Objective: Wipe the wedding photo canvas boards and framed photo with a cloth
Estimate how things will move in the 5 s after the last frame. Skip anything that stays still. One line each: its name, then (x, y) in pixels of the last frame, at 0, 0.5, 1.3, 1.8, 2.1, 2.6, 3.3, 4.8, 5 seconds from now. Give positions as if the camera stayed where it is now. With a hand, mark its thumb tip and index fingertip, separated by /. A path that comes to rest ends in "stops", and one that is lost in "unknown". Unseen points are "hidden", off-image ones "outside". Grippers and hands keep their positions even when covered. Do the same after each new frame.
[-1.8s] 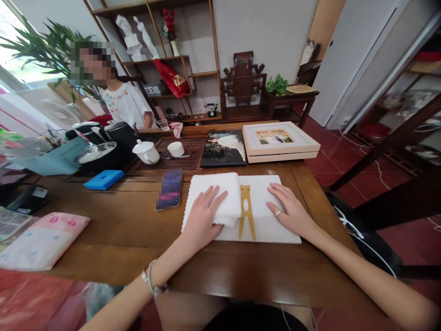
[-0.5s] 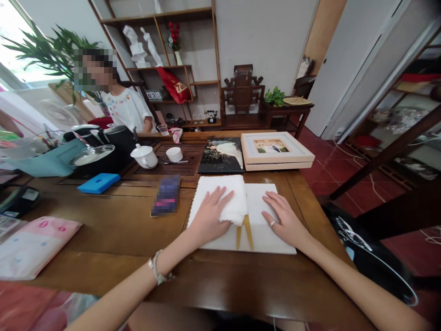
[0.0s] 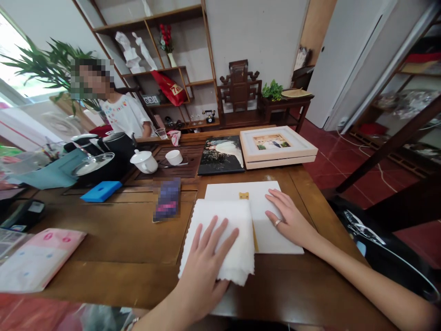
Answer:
white cleaning cloth: (218, 239) (216, 194) (219, 191) (226, 237) (224, 197) (242, 229) (252, 230) (245, 223) (236, 197)
left hand: (213, 267)/(238, 228) (220, 213)/(230, 190) (226, 207)/(232, 186) (226, 267)/(246, 227) (232, 218)/(238, 193) (251, 259)/(260, 221) (273, 258)/(268, 220) (247, 253)/(260, 214) (240, 219)/(248, 191)

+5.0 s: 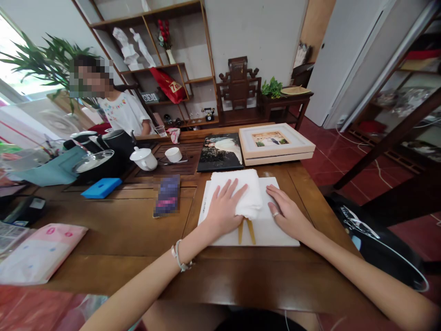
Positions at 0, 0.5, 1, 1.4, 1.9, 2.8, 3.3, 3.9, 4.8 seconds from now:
white cleaning cloth: (235, 193) (229, 239) (214, 189) (214, 249) (216, 191) (221, 189) (229, 235) (236, 214) (256, 242)
left hand: (238, 214)/(246, 187) (225, 267)/(246, 223) (216, 209)/(225, 185) (204, 281)/(231, 233) (218, 209)/(228, 186) (226, 206)/(232, 183) (228, 268)/(244, 223) (249, 238)/(250, 203) (276, 265)/(273, 227)

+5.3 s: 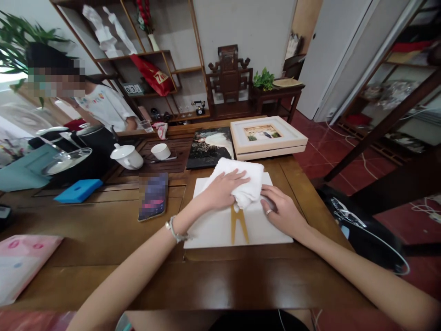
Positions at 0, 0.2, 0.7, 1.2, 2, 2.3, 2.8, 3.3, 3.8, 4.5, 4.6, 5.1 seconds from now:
white cleaning cloth: (236, 182) (243, 178) (236, 240) (233, 190) (233, 191) (246, 243) (233, 197) (235, 244) (225, 184) (217, 214) (214, 199) (204, 236)
left hand: (230, 197)/(251, 181) (231, 191)/(257, 180) (243, 266)/(256, 225) (247, 211)/(249, 184) (248, 210)/(249, 184) (269, 265)/(264, 227) (242, 216)/(247, 189) (244, 277)/(255, 229) (232, 201)/(242, 179) (217, 247)/(236, 208) (217, 223)/(228, 191) (196, 271)/(222, 225)
right hand: (265, 201)/(256, 196) (264, 201)/(257, 196) (263, 202)/(257, 187) stops

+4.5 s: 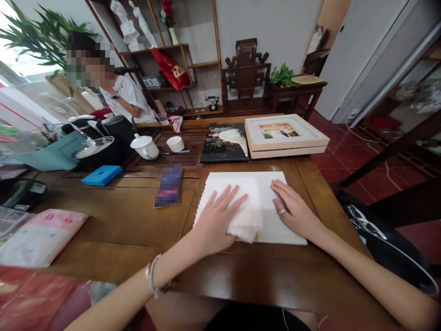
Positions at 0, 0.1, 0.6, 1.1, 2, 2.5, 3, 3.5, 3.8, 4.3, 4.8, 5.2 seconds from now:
white cleaning cloth: (229, 208) (227, 193) (216, 228) (215, 185) (223, 195) (226, 213) (226, 182) (235, 228) (235, 198) (241, 210) (247, 190) (254, 219)
left hand: (228, 240)/(249, 204) (229, 216)/(242, 187) (207, 260)/(234, 219) (219, 204)/(228, 181) (228, 218)/(236, 188) (227, 241)/(244, 204) (237, 200)/(239, 177) (235, 253)/(253, 214) (241, 224)/(250, 191) (255, 233)/(258, 198) (261, 214)/(262, 181) (276, 247)/(273, 207)

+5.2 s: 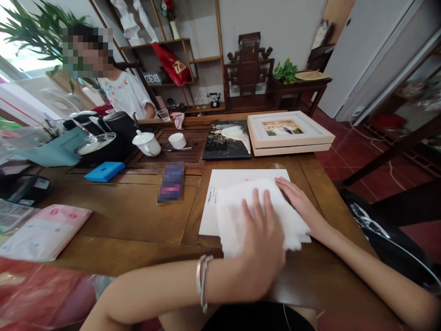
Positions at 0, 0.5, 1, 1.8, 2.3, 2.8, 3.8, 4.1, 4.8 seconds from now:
white cleaning cloth: (257, 217) (249, 193) (249, 194) (249, 194) (248, 196) (250, 225) (247, 223) (245, 199) (218, 203)
left hand: (279, 245)/(276, 205) (257, 216)/(267, 188) (252, 219)/(268, 194) (255, 221)/(266, 189) (257, 223)/(264, 189) (264, 255)/(271, 211) (256, 251)/(266, 208) (254, 224)/(263, 190) (218, 226)/(237, 195)

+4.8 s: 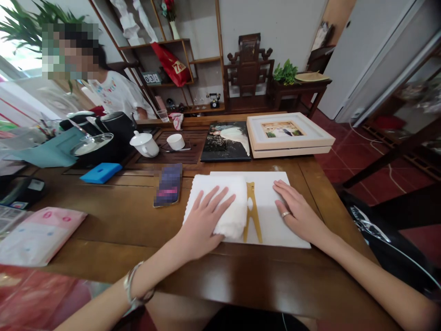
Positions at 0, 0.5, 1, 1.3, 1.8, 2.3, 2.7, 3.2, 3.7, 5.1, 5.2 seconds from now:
white cleaning cloth: (216, 206) (217, 200) (216, 200) (219, 236) (223, 184) (233, 217) (234, 187) (254, 222) (252, 200) (248, 199) (249, 189)
left hand: (216, 230)/(235, 198) (223, 223)/(233, 194) (219, 226)/(233, 194) (218, 269)/(239, 222) (236, 203)/(241, 177) (245, 248)/(254, 207) (250, 207)/(251, 179) (280, 260)/(274, 211) (272, 228)/(271, 194) (242, 220)/(268, 198) (244, 208)/(268, 189)

